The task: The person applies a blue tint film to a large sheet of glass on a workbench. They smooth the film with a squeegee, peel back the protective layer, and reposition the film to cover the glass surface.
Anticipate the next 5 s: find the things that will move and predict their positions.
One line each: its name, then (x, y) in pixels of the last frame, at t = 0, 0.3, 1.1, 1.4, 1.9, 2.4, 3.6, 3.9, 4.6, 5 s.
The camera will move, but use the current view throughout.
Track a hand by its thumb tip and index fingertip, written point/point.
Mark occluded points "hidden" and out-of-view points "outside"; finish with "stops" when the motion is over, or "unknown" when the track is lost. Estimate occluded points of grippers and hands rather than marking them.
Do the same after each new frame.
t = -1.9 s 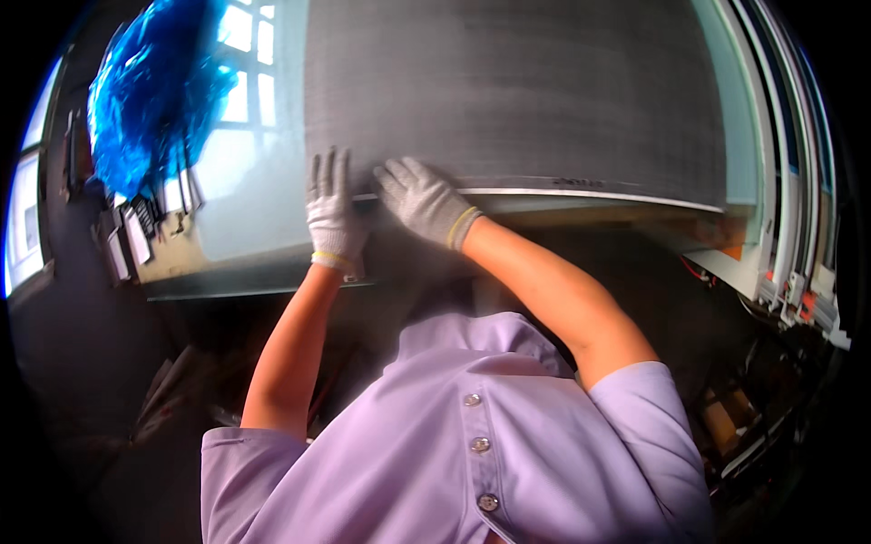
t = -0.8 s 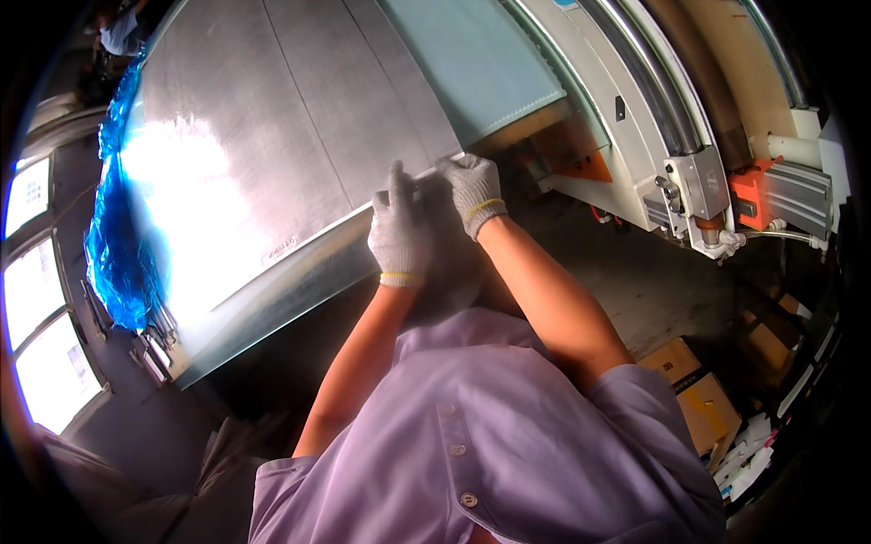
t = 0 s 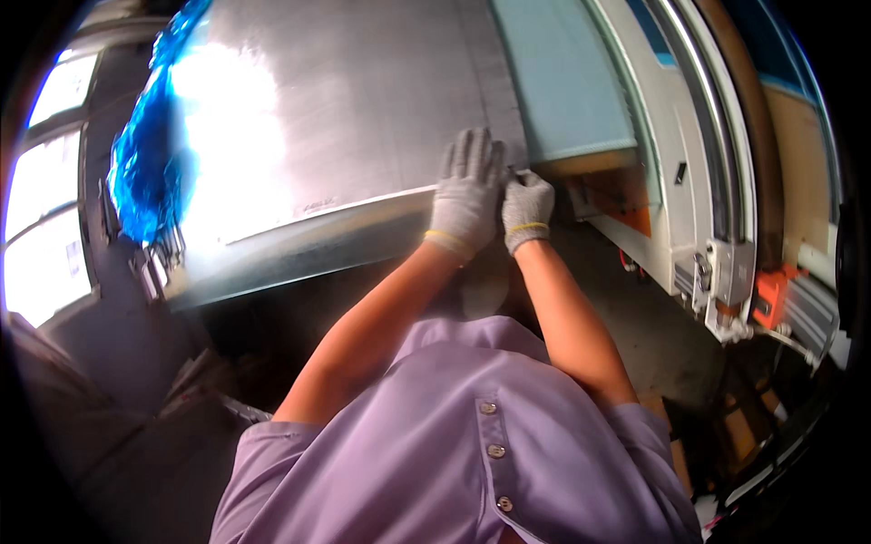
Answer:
large dark grey sheet: (354, 88) (352, 69) (348, 57) (332, 53) (295, 58) stops
long narrow metal bar: hidden hidden hidden hidden hidden hidden hidden hidden (176, 234) (187, 265)
left hand: (501, 190)/(498, 146) (517, 191)/(517, 139) (512, 184)/(509, 134) (423, 213)/(414, 197) (177, 273)/(171, 275) (169, 225)/(168, 227) (232, 266)/(236, 262) (184, 265)/(184, 263) (180, 245)/(183, 244) (205, 309)/(198, 309)
right hand: (507, 172)/(507, 174) (527, 175)/(520, 171) (533, 160)/(530, 160) (536, 150)/(538, 161) (462, 159)/(458, 157) (358, 187)/(364, 192) (318, 243)/(333, 261) (258, 248)/(270, 254) (254, 243)/(263, 248) (254, 244)/(264, 248)

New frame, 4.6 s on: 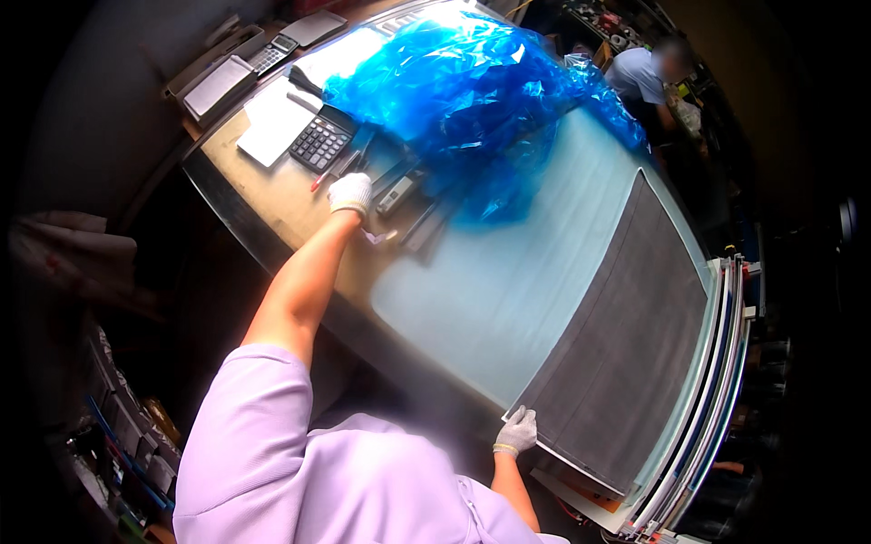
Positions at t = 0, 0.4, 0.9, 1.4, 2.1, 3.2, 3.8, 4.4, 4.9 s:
long narrow metal bar: (374, 173) (336, 225) (259, 304) (589, 164) (598, 122) (618, 138) (589, 145) (499, 224) (591, 122)
blue plastic film: (606, 106) (606, 106) (606, 106) (606, 106) (618, 117) (636, 137) (640, 142) (636, 154) (623, 147)
left hand: (356, 187)/(356, 191) (276, 300)/(262, 279) (222, 415)/(217, 427) (517, 225)/(523, 196) (573, 132)/(570, 126) (582, 162)/(579, 155) (556, 158)/(553, 156) (419, 279)/(427, 252) (563, 154)/(556, 139)
right hand: (523, 406)/(522, 416) (521, 406)/(521, 416) (531, 404)/(530, 408) (529, 379)/(550, 370) (519, 381)/(542, 371) stops

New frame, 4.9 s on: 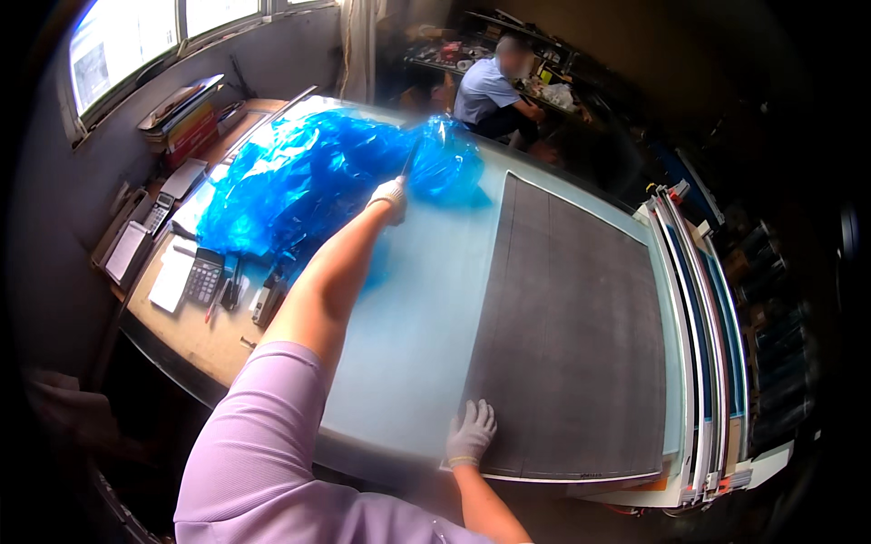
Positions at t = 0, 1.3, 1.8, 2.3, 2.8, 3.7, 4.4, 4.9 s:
long narrow metal bar: (410, 160) (296, 331) (199, 374) (233, 358) (247, 324) (226, 323) stops
long flat steel ruler: hidden hidden hidden hidden hidden (349, 258) (356, 238) (329, 279)
blue plastic film: (446, 166) (440, 218) (440, 218) (440, 218) (440, 218) (451, 211) (516, 201) (521, 181)
left hand: (399, 203)/(392, 193) (240, 444)/(232, 445) (165, 454)/(157, 457) (178, 419)/(168, 419) (258, 344)/(240, 321) (303, 310)/(292, 307) (275, 294)/(269, 300) (243, 390)/(244, 400)
right hand: (454, 417)/(471, 402) (462, 414)/(476, 400) (467, 413)/(480, 399) (467, 414)/(481, 401) (438, 317)/(458, 294) (440, 255)/(449, 236) (534, 208)/(535, 209) (562, 183)/(575, 182)

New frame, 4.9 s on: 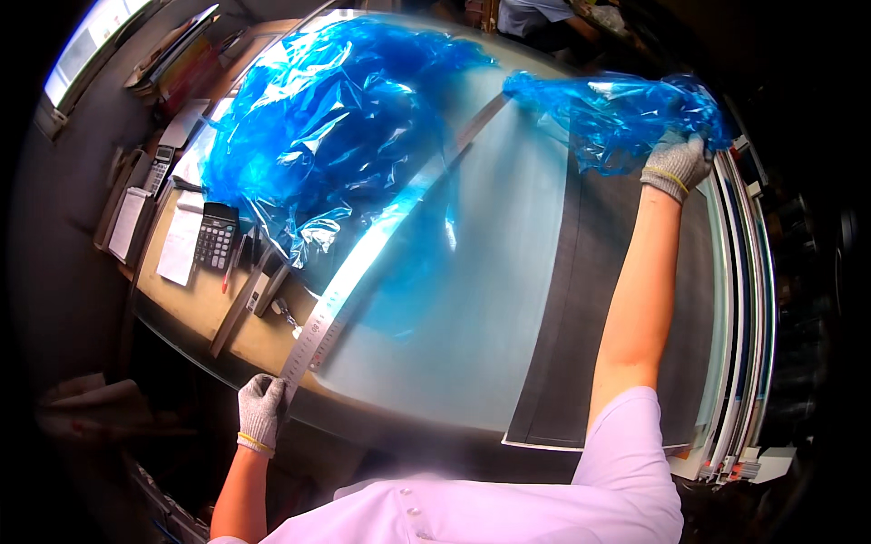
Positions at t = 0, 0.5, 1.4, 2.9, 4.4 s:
long flat steel ruler: (381, 231) (421, 227) (410, 241) (390, 227) (390, 227)
blue plastic film: (626, 116) (607, 221) (708, 274) (467, 267) (458, 218)
left hand: (280, 377)/(282, 386) (333, 343)/(333, 355) (273, 379)/(276, 397) (426, 355)/(439, 319) (280, 143)/(270, 138)
right hand: (672, 129)/(684, 131) (619, 308)/(621, 311) (682, 315)/(688, 300) (536, 313)/(577, 287) (465, 411)/(478, 386)

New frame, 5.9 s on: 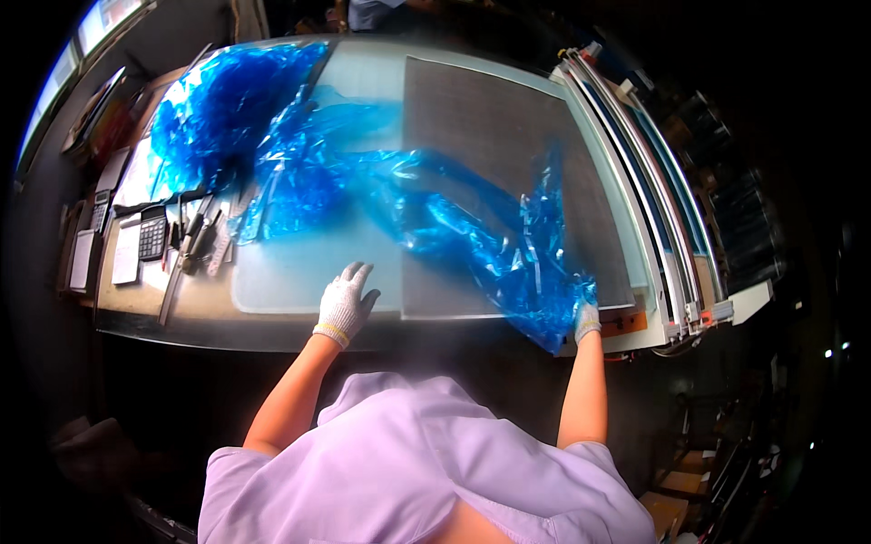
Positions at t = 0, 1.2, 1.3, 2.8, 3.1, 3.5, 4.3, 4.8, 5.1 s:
blue plastic film: (476, 245) (554, 247) (572, 195) (496, 226) (513, 220) (545, 175) (655, 71) (592, 106) (571, 117)
left hand: (377, 292)/(371, 264) (557, 164)/(557, 162) (596, 93)/(597, 91) (363, 194)/(345, 205) (375, 199)/(377, 198) (347, 104)/(352, 97) outside (385, 131)/(395, 137) (398, 158)/(402, 164)
right hand: (580, 273)/(580, 267) (634, 246)/(630, 242) (664, 201)/(662, 195) (595, 309)/(578, 319) (593, 311)/(592, 314) (664, 219)/(658, 219) (766, 188)/(761, 174) (702, 214)/(697, 212) (677, 221)/(672, 222)

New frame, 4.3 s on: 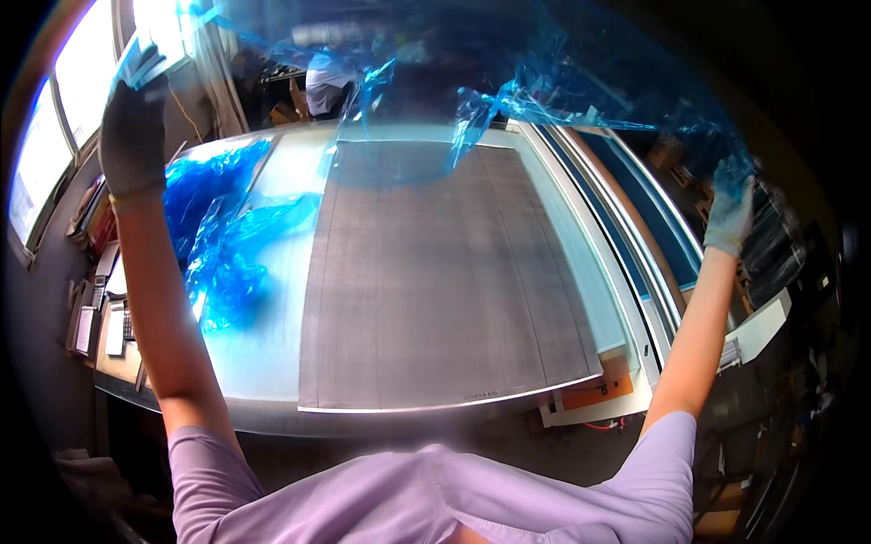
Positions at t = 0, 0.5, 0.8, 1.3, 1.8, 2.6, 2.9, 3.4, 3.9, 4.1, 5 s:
blue plastic film: (435, 75) (423, 159) (437, 176) (449, 191) (432, 217) (423, 254) (427, 260) (432, 270) (424, 290) (426, 291) (434, 280)
left hand: (150, 82)/(157, 53) (208, 253)/(225, 254) (252, 265)/(265, 268) (287, 279)/(297, 284) (296, 313)/(302, 316) (308, 365)/(308, 367) (311, 373)/(310, 376) (301, 377)/(305, 383) (301, 390)/(300, 397) stops
right hand: (757, 182)/(746, 164) (671, 249)/(667, 248) (643, 266)/(638, 267) (601, 278)/(594, 281) (582, 289)/(575, 293) (589, 328)/(586, 330) (589, 339)/(587, 343) (596, 348)/(595, 352) (599, 350)/(598, 355) (603, 349)/(602, 355) (600, 356)/(600, 361)

